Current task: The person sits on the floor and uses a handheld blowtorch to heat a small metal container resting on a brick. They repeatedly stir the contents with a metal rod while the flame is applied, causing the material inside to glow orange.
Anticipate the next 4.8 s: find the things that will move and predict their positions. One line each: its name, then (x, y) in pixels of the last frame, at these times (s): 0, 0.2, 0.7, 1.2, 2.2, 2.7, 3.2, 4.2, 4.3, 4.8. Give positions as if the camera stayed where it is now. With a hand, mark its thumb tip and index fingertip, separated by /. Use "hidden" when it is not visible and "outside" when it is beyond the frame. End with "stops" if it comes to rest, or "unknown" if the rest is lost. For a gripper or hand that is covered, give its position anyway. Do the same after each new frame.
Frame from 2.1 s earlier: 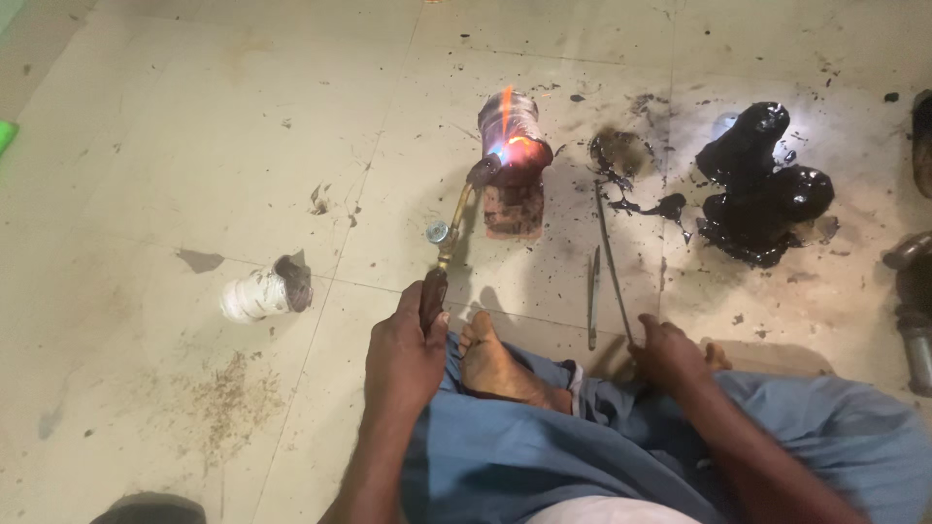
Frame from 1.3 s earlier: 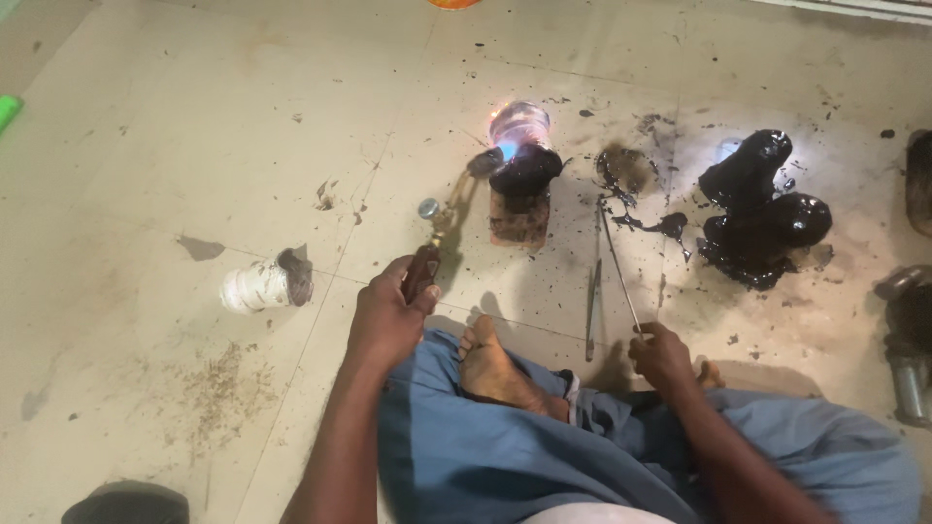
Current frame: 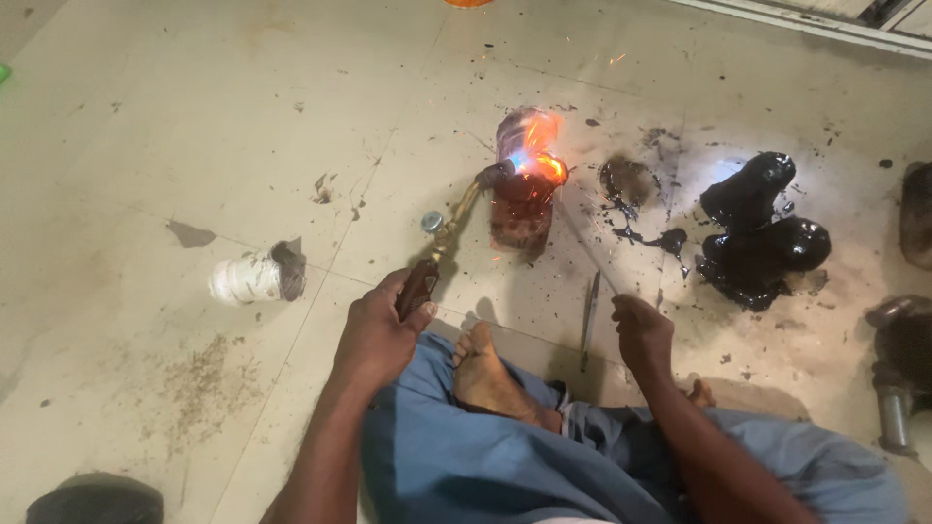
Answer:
brass blowtorch: (444, 237) (452, 239) (490, 269) (490, 271) (482, 264) (479, 261) (475, 263) (446, 257) (451, 264) (483, 283)
thin metal rod: (585, 247) (566, 241) (609, 272) (588, 258) (576, 247) (551, 255) (572, 246) (550, 271) (554, 273) (573, 277)
left hand: (432, 306)/(419, 274) (440, 308)/(425, 269) (472, 346)/(453, 305) (475, 345)/(453, 304) (470, 336)/(447, 297) (463, 333)/(444, 298) (465, 333)/(442, 295) (438, 330)/(417, 299) (442, 340)/(418, 306) (467, 359)/(446, 320)
right hand: (623, 308)/(615, 298) (619, 312)/(611, 302) (654, 361)/(650, 347) (617, 328)/(615, 316) (592, 317)/(588, 304) (572, 310)/(568, 297) (573, 291)/(569, 281) (567, 323)/(567, 307) (569, 329)/(568, 311) (594, 334)/(590, 318)

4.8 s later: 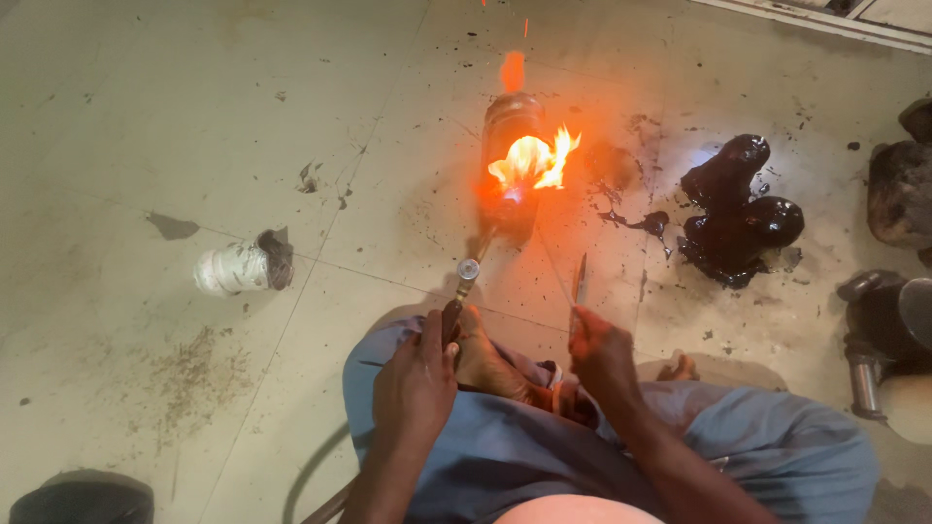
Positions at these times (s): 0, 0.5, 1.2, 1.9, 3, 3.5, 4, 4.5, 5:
brass blowtorch: (469, 274) (478, 275) (470, 266) (465, 262) (431, 263) (437, 261) (433, 256) (422, 245) (422, 247)
thin metal rod: (555, 268) (580, 258) (581, 240) (575, 238) (543, 190) (585, 179) (662, 174) (657, 242) (594, 206)
left hand: (455, 349)/(433, 311) (461, 353)/(438, 312) (457, 339)/(432, 297) (451, 337)/(433, 303) (421, 337)/(398, 300) (425, 333)/(404, 298) (426, 331)/(405, 299) (414, 318)/(400, 289) (409, 321)/(398, 289)
right hand: (576, 322)/(572, 307) (627, 331)/(620, 302) (624, 299)/(627, 312) (623, 293)/(626, 301) (633, 215)/(620, 202) (675, 179)/(668, 175) (730, 188)/(728, 183) (721, 306)/(712, 294) (648, 241)/(638, 228)

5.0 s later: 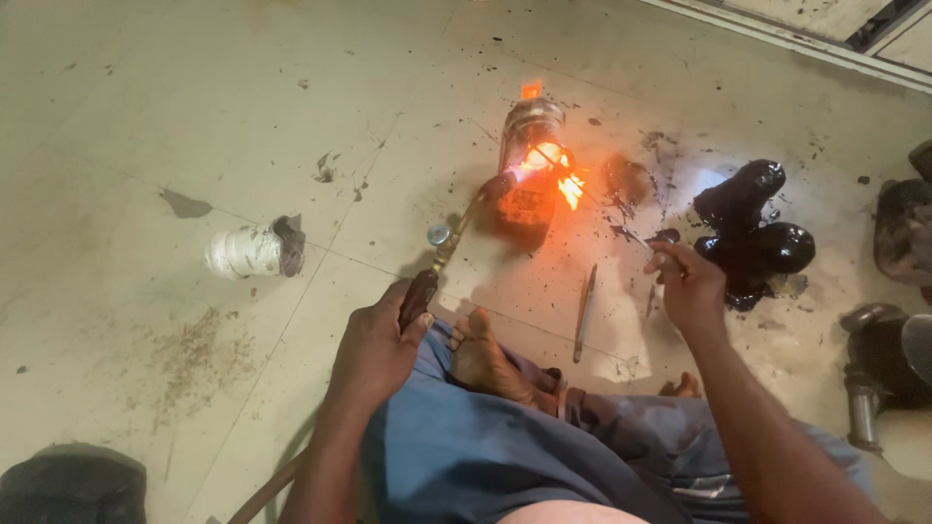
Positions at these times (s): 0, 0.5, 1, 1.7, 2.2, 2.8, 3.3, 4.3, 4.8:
brass blowtorch: (446, 246) (442, 244) (435, 240) (432, 236) (426, 170) (415, 191) (420, 191) (434, 173) (429, 181)
thin metal rod: (612, 218) (580, 226) (573, 229) (611, 278) (668, 287) (619, 118) (575, 78) (577, 88) (562, 100)
left hand: (428, 318)/(419, 286) (427, 313)/(416, 293) (421, 312)/(411, 285) (416, 305)/(405, 273) (418, 230)/(414, 213) (408, 251)/(405, 224) (413, 246)/(410, 231) (429, 226)/(424, 218) (422, 236)/(418, 219)
right hand: (664, 256)/(654, 243) (655, 290)/(646, 278) (638, 292)/(633, 281) (666, 352)/(662, 341) (718, 379)/(717, 367) (731, 142)/(708, 138) (664, 64)/(650, 60) (658, 77)/(646, 77) (629, 86)/(632, 87)

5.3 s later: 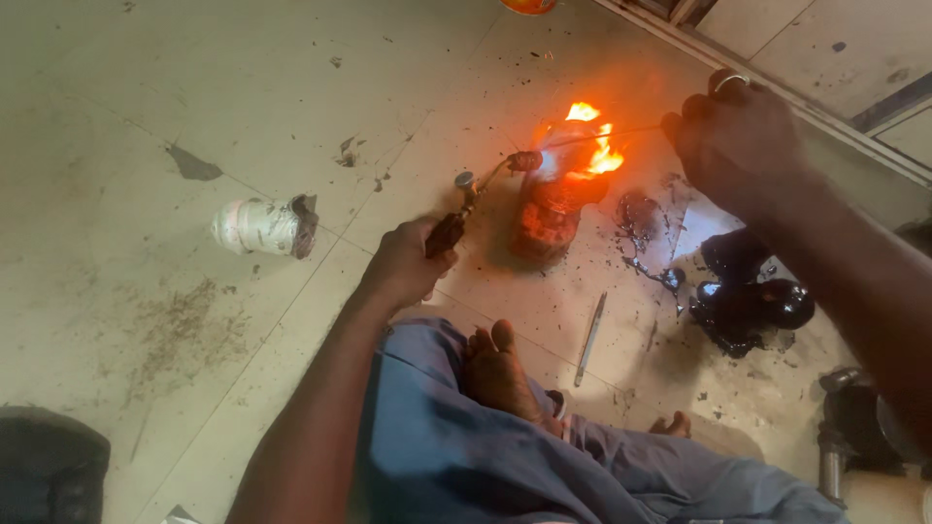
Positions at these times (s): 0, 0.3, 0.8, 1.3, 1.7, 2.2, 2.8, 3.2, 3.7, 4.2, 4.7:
brass blowtorch: (469, 198) (478, 201) (501, 254) (570, 299) (541, 298) (505, 277) (494, 271) (494, 271) (441, 246) (489, 277) (525, 288)
thin metal rod: (604, 134) (719, 142) (753, 304) (669, 337) (644, 319) (578, 312) (565, 318) (548, 291) (524, 264) (548, 288) (652, 355)
left hand: (453, 255)/(450, 233) (461, 260)/(454, 236) (481, 329)/(465, 295) (522, 371)/(524, 320) (511, 363)/(498, 322) (477, 342)/(467, 311) (468, 338)/(457, 305) (467, 337)/(456, 297) (415, 319)/(405, 286) (460, 341)/(449, 294) (494, 350)/(491, 304)
right hand: (685, 125)/(697, 126) (819, 151)/(796, 138) (812, 379)/(808, 381) (708, 429)/(711, 417) (678, 389)/(679, 380) (583, 358)/(576, 349) (569, 369)/(561, 361) (541, 352)/(529, 348) (487, 292)/(475, 296) (529, 334)/(519, 335) (632, 427)/(627, 421)

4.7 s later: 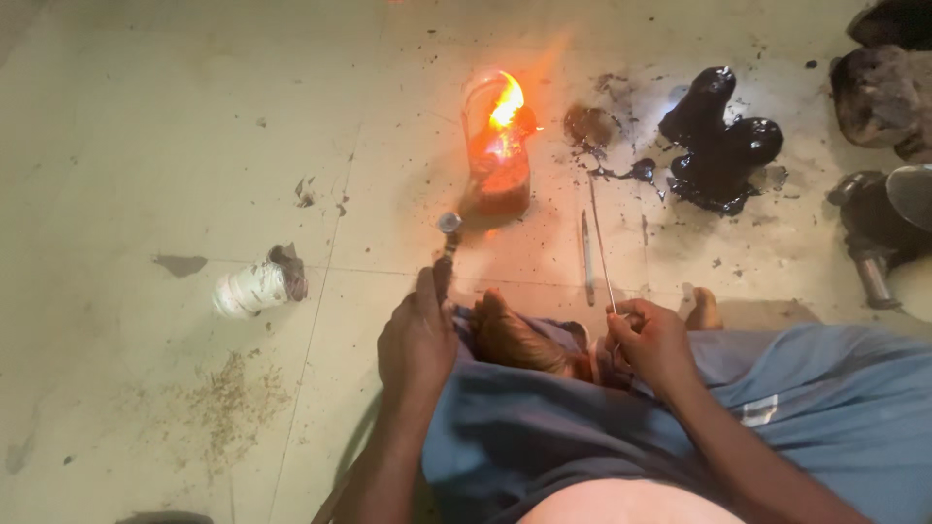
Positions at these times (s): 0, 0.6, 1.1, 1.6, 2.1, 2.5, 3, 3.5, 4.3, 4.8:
brass blowtorch: (450, 239) (456, 232) (458, 226) (460, 218) (457, 219) (455, 217) (447, 219) (402, 222) (349, 230) (378, 227)
thin metal rod: (603, 247) (570, 195) (564, 197) (579, 178) (568, 184) (561, 182) (543, 194) (529, 210) (560, 288) (543, 300)
metal tweezers: (587, 258) (587, 258) (587, 258) (587, 258) (587, 258) (587, 258) (587, 258) (587, 258) (587, 258) (564, 243)
left hand: (449, 304)/(426, 266) (455, 301)/(427, 265) (457, 296)/(433, 259) (458, 290)/(434, 255) (455, 288)/(433, 256) (454, 287)/(431, 254) (449, 286)/(425, 254) (409, 292)/(377, 262) (369, 299)/(342, 276) (388, 290)/(368, 255)
right hand: (611, 317)/(609, 315) (615, 264)/(622, 263) (615, 258)/(612, 245) (635, 244)/(638, 236) (623, 238)/(630, 236) (601, 232)/(608, 237) (584, 250)/(592, 254) (566, 280)/(567, 273) (590, 362)/(593, 363) (570, 270)/(576, 260)

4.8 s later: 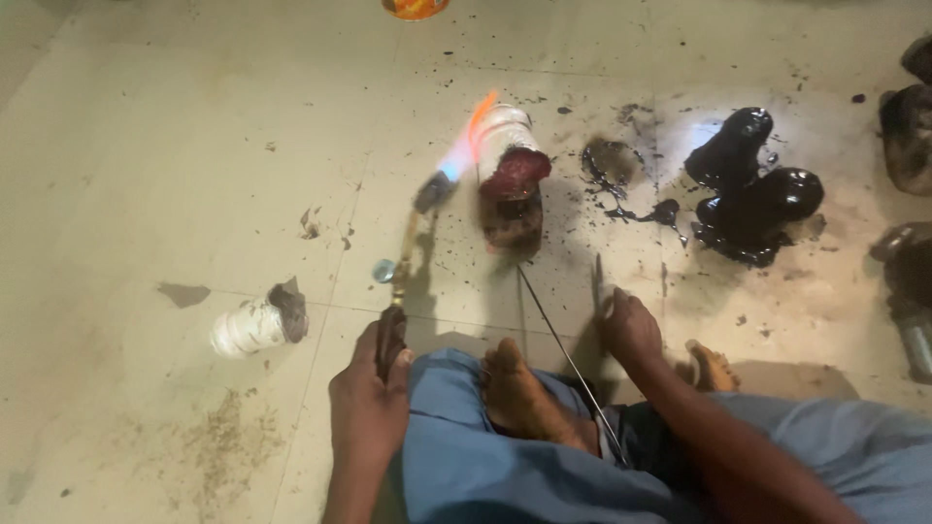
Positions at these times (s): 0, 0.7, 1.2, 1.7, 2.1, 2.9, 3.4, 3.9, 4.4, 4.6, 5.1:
brass blowtorch: (399, 279) (366, 256) (374, 254) (369, 257) (394, 252) (386, 252) (416, 252) (413, 243) (398, 225) (399, 218) (391, 241)
thin metal rod: (571, 361) (571, 361) (571, 361) (571, 361) (571, 361) (571, 361) (571, 361) (571, 361) (571, 361) (571, 361) (651, 295)
metal tweezers: (599, 288) (518, 214) (522, 195) (563, 169) (583, 147) (603, 165) (612, 180) (625, 194) (622, 313) (626, 326) (626, 326)
whitish cylindrical container with dark rim: (510, 151) (510, 151) (522, 136) (495, 152) (505, 143) (527, 150) stops
left hand: (406, 350)/(388, 310) (379, 328)/(364, 302) (385, 325)/(370, 296) (382, 327)/(358, 304) (400, 318)/(380, 293) (396, 318)/(374, 291) (412, 319)/(402, 293) (412, 309)/(401, 282) (399, 285)/(397, 268) (396, 280)/(397, 261) (393, 307)/(388, 283)
right hand: (602, 311)/(609, 300) (525, 241)/(526, 224) (528, 225)/(525, 216) (604, 187)/(591, 181) (627, 159)/(613, 155) (648, 175)/(630, 171) (662, 197)/(649, 190) (662, 222)/(656, 222) (635, 328)/(655, 312) (611, 363)/(601, 355) (672, 321)/(669, 299)

